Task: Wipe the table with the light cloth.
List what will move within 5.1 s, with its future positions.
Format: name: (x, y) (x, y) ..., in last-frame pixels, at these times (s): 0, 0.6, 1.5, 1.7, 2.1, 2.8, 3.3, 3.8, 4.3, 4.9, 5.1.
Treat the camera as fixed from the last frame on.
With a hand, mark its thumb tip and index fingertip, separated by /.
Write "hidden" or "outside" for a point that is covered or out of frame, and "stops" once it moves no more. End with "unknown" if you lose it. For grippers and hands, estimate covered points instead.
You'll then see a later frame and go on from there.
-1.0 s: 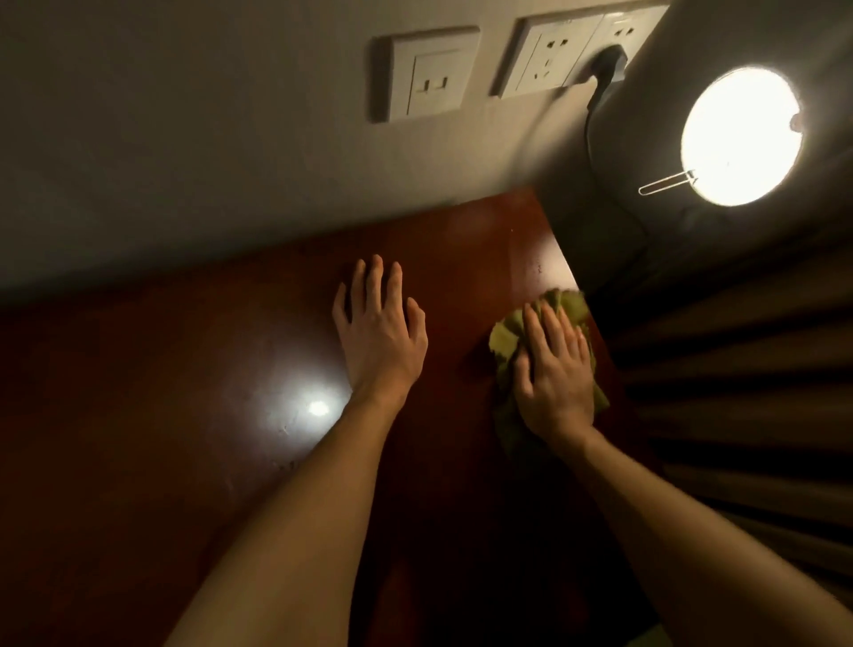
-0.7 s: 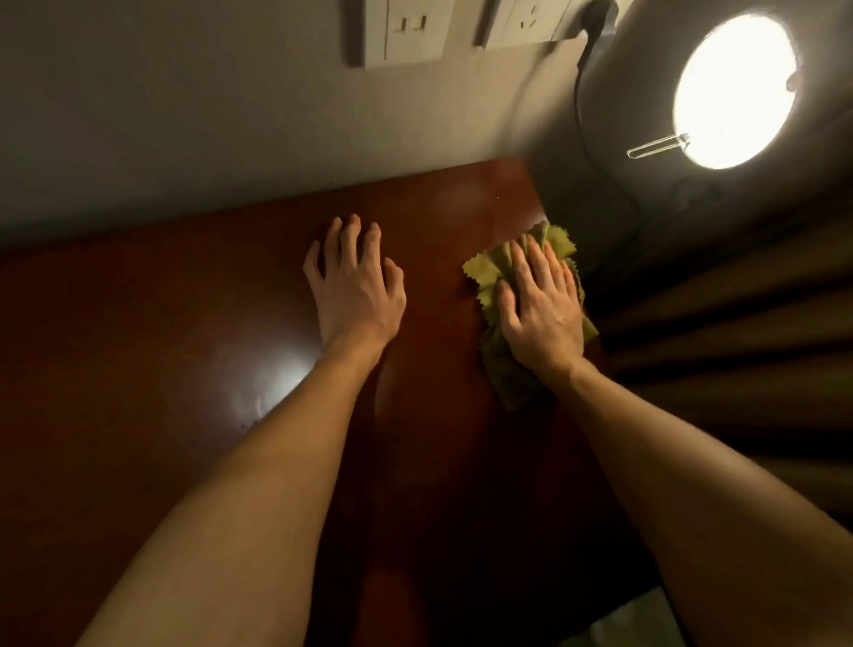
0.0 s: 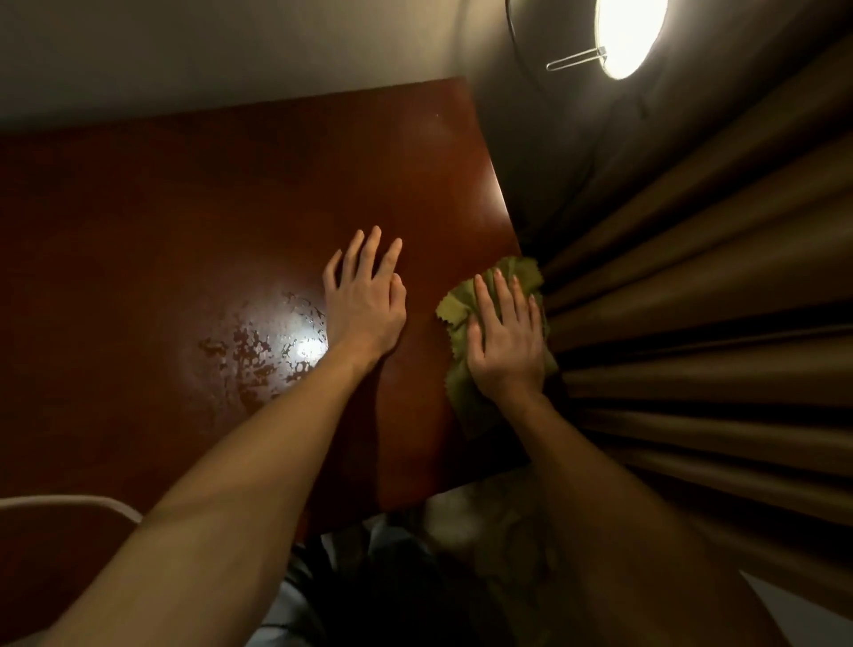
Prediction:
light green cloth: (493, 336) (506, 343) (387, 319) (369, 395) (328, 269) (319, 273) (405, 310) (245, 334) (347, 414) (310, 443) (264, 441)
left hand: (396, 275)/(393, 242) (360, 228)/(350, 193) (336, 203)/(311, 182) (261, 225)/(240, 191) (136, 264)/(97, 229) (132, 263)/(89, 229) (134, 264)/(92, 230) (134, 266)/(100, 231) (108, 392)/(60, 363) (148, 386)/(72, 359) (151, 387)/(73, 362)
right hand: (476, 323)/(484, 280) (492, 324)/(515, 289) (360, 324)/(361, 279) (345, 405)/(344, 357) (291, 249)/(306, 209) (281, 262)/(279, 222) (375, 296)/(390, 256) (204, 326)/(221, 280) (316, 415)/(313, 369) (275, 435)/(297, 377) (226, 446)/(216, 398)

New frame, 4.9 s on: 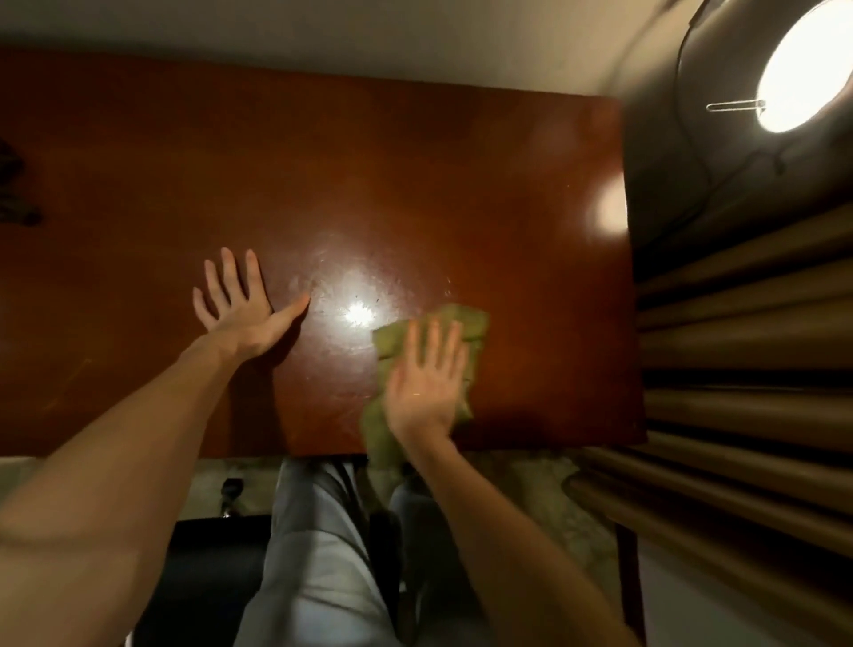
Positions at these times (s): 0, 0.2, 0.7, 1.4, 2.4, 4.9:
light green cloth: (422, 376) (388, 364) (518, 366) (368, 262) (267, 334) outside
left hand: (315, 293)/(255, 257) (313, 295)/(253, 260) (309, 286)/(242, 256) (170, 259)/(153, 223) (174, 253)/(155, 217) outside
right hand: (397, 361)/(424, 320) (360, 358)/(357, 319) (494, 348)/(521, 315) (342, 243)/(360, 208) (235, 336)/(223, 298) unknown

